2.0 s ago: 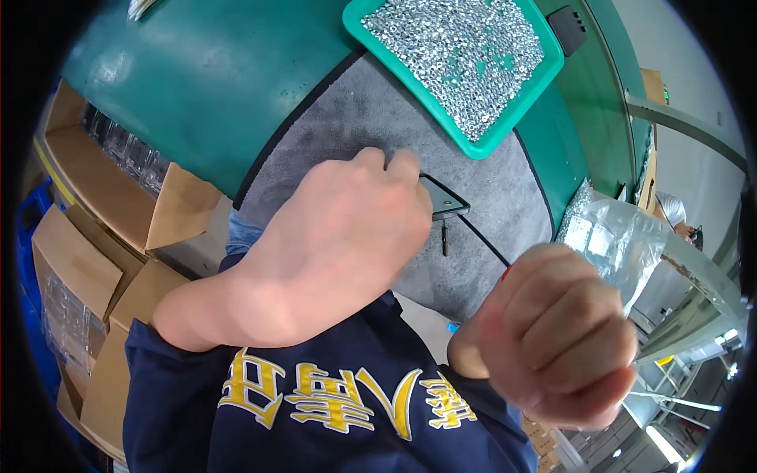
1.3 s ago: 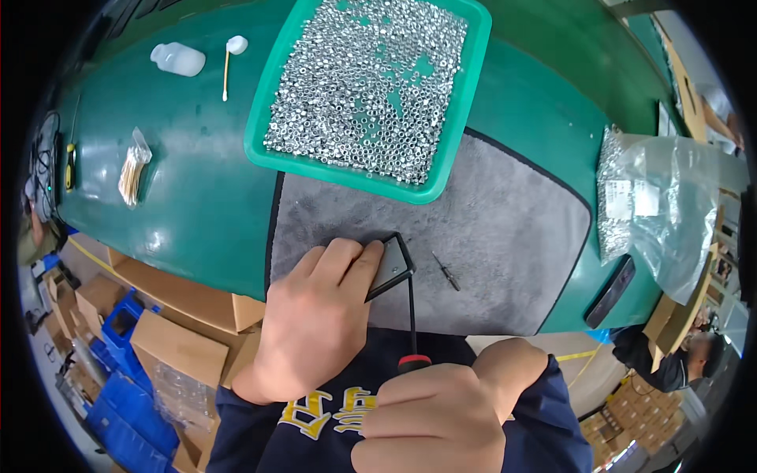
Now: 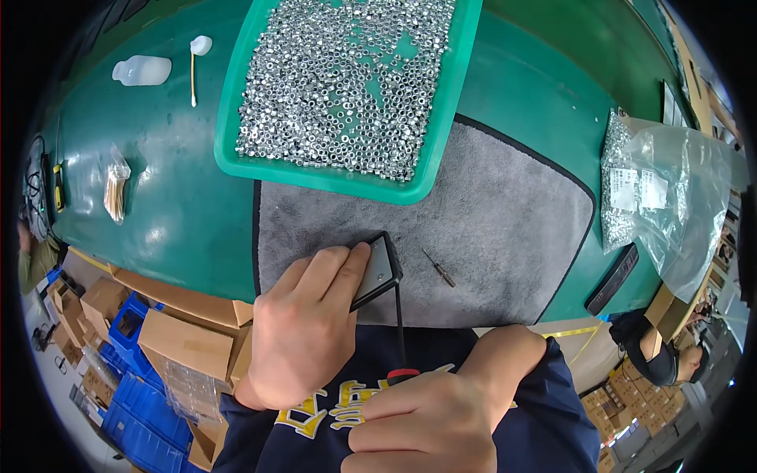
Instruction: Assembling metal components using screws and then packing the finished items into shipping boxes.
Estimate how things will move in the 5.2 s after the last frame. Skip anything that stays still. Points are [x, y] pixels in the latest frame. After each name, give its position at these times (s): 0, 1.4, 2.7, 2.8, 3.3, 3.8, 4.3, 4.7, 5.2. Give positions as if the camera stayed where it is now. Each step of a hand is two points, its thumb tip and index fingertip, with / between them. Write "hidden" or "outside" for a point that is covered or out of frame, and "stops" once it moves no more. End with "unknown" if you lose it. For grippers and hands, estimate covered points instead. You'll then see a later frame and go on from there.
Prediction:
black-framed metal plate with hinge: [375, 270] [374, 253] [375, 255] [381, 256] [383, 267] [376, 271] [372, 270] [373, 268] [365, 252]
red and black screwdriver: [402, 374] [415, 342] [388, 323] [390, 346] [414, 365] [405, 371] [399, 367] [400, 365] [492, 332]
right hand: outside outside/[410, 471] outside/[380, 472] outside outside outside [325, 469]/outside [336, 454]/[380, 471] outside/[525, 463]

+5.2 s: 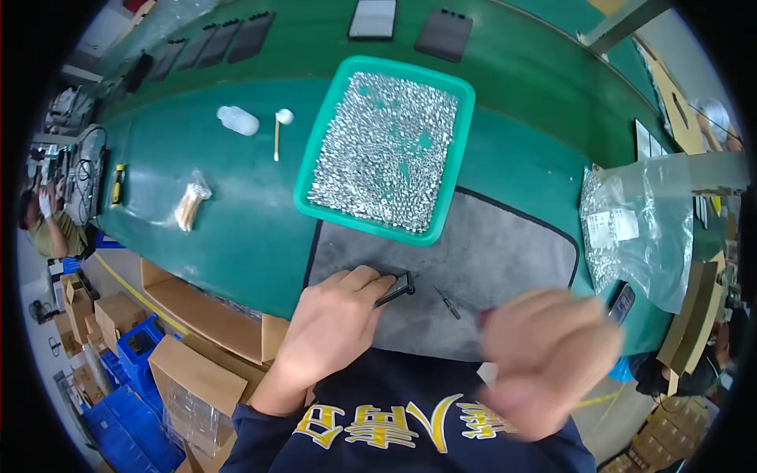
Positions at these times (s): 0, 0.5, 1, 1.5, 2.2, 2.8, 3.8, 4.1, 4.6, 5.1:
black-framed metal plate with hinge: [394, 287] [293, 35] [301, 28] [301, 28] [301, 28] [301, 28] hidden hidden hidden hidden
black-framed metal plate with hinge: [373, 19] [373, 19] [383, 5] [365, 67] [392, 303] [392, 303] [374, 259] [416, 316] [389, 320] [306, 314]
red and black screwdriver: [485, 317] [506, 222] [500, 238] [513, 236] stops
left hand: [375, 304]/[388, 282] [302, 17]/[298, 16] [390, 27]/[350, 8] [316, 122]/[333, 21] [315, 431]/[336, 402] outside/[315, 464] [360, 289]/[355, 248] [377, 305]/[377, 298] [381, 346]/[329, 239] [329, 323]/[310, 237]
right hand: [463, 401]/[516, 404] [512, 184]/[519, 172] [517, 187]/[528, 171] [565, 234]/[534, 233] [645, 368]/[596, 364] [592, 348]/[556, 330] [504, 405]/[457, 354] [430, 326]/[434, 275] [443, 324]/[421, 321] [374, 358]/[363, 331]

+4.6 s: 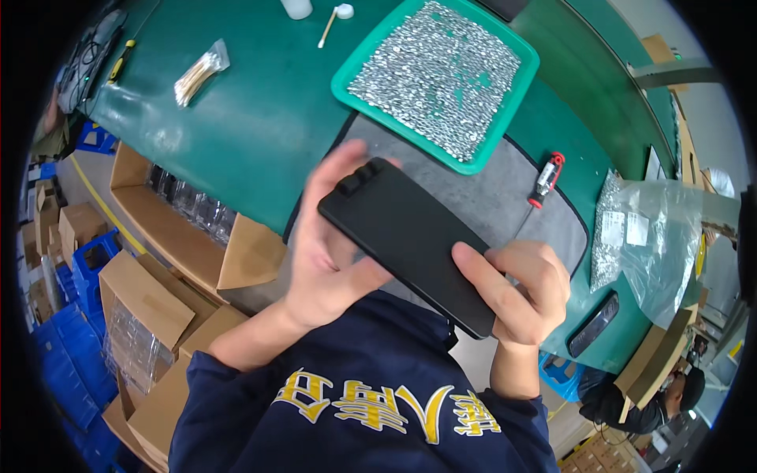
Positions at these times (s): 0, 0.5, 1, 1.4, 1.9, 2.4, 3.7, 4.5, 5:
black-framed metal plate with hinge: [409, 244] [315, 208] [413, 219] [424, 217] [426, 219] [426, 215] hidden [417, 212] [430, 201]
left hand: [402, 270]/[357, 139] [346, 224]/[340, 126] [386, 245]/[401, 218] [392, 236]/[406, 209] stops
right hand: [465, 264]/[451, 250] [371, 294]/[368, 256] [452, 98]/[452, 88] [472, 102]/[472, 92] [464, 102]/[462, 89] [470, 97]/[470, 89] [456, 240]/[462, 232] [541, 166]/[559, 137] [694, 195]/[645, 268]

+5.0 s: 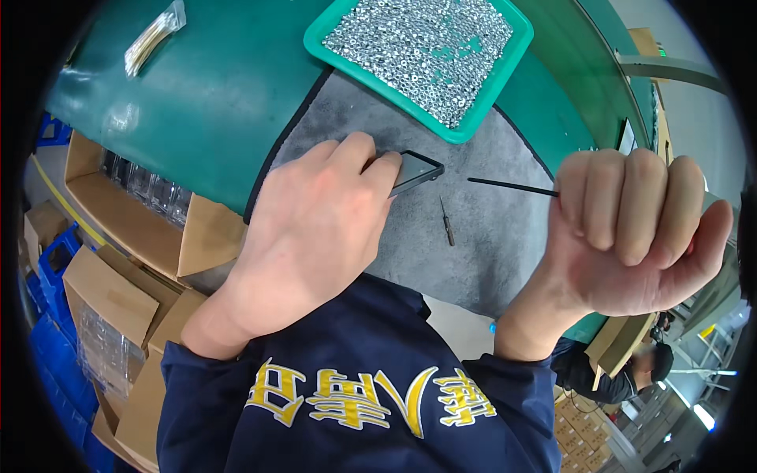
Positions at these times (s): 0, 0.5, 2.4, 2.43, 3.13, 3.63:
red and black screwdriver: [551, 193] [514, 179] [489, 217] [488, 218] [449, 208] [521, 166]
left hand: [371, 195]/[386, 163] [365, 195]/[380, 166] [367, 195]/[381, 166] [367, 195]/[382, 166] [365, 197]/[372, 190] [370, 194]/[378, 170]
right hand: [713, 209]/[665, 270] [689, 165]/[632, 247] [629, 334]/[548, 342] [629, 334]/[546, 340] [534, 410]/[499, 354] [657, 142]/[624, 210]

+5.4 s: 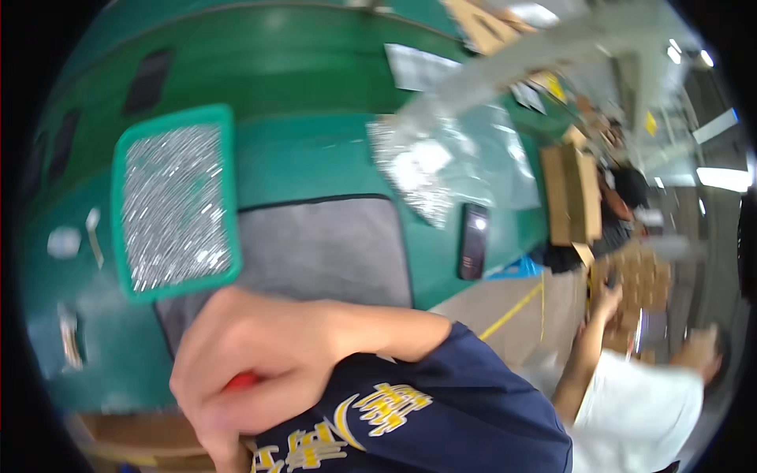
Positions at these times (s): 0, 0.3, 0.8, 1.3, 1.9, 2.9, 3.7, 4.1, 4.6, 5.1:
black-framed metal plate with hinge: hidden hidden hidden [242, 327] [250, 332] [251, 329] [255, 334] [244, 330] [185, 275] [129, 199]
red and black screwdriver: [241, 382] [192, 401] [216, 344] [278, 372] [300, 394] [295, 385] [296, 393] [276, 368] [289, 411] [311, 226]
left hand: [198, 378]/[179, 370] [184, 330]/[169, 326] [204, 358]/[197, 352] [240, 362]/[228, 324] [242, 365]/[229, 323] [242, 363]/[230, 323] [239, 362]/[231, 324] [241, 360]/[232, 323] [226, 352]/[217, 337] [114, 174]/[124, 166]
right hand: [211, 398]/[247, 396] [202, 413]/[228, 396] [212, 377]/[244, 371] [256, 466]/[278, 452] outside/[283, 462] [228, 470]/[270, 462] [221, 469]/[258, 462] [236, 460]/[262, 453] [235, 432]/[280, 423] [295, 156]/[296, 149]

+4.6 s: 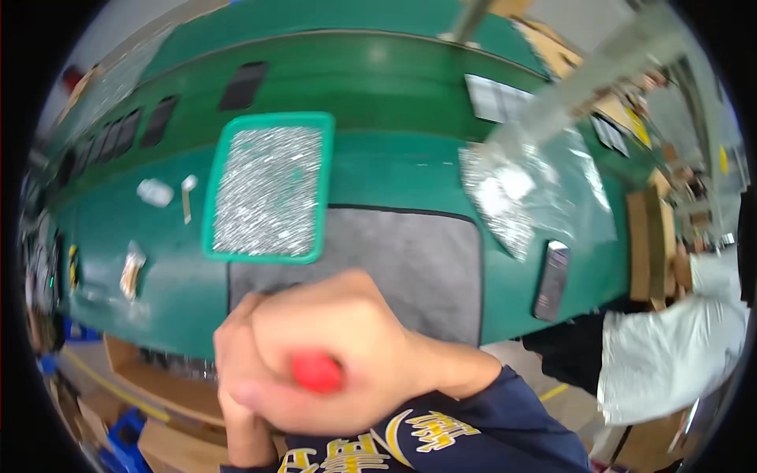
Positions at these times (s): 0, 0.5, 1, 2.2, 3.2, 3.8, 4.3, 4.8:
black-framed metal plate with hinge: [263, 249] [227, 176] [261, 94] [262, 69] stops
red and black screwdriver: [316, 371] [386, 232] [387, 216] [387, 216] hidden hidden hidden hidden
left hand: [281, 328]/[277, 315] [220, 151]/[229, 151] [274, 64]/[277, 60] [177, 359]/[179, 359] [149, 288]/[149, 289] [169, 286]/[168, 289] [143, 284]/[142, 287] [146, 283]/[141, 286]
right hand: [254, 357]/[301, 365] [380, 171]/[381, 165] [388, 158]/[391, 159] [177, 388]/[178, 383] [202, 383]/[208, 381] [205, 379]/[211, 374] [211, 387]/[217, 382] [213, 391]/[219, 389]

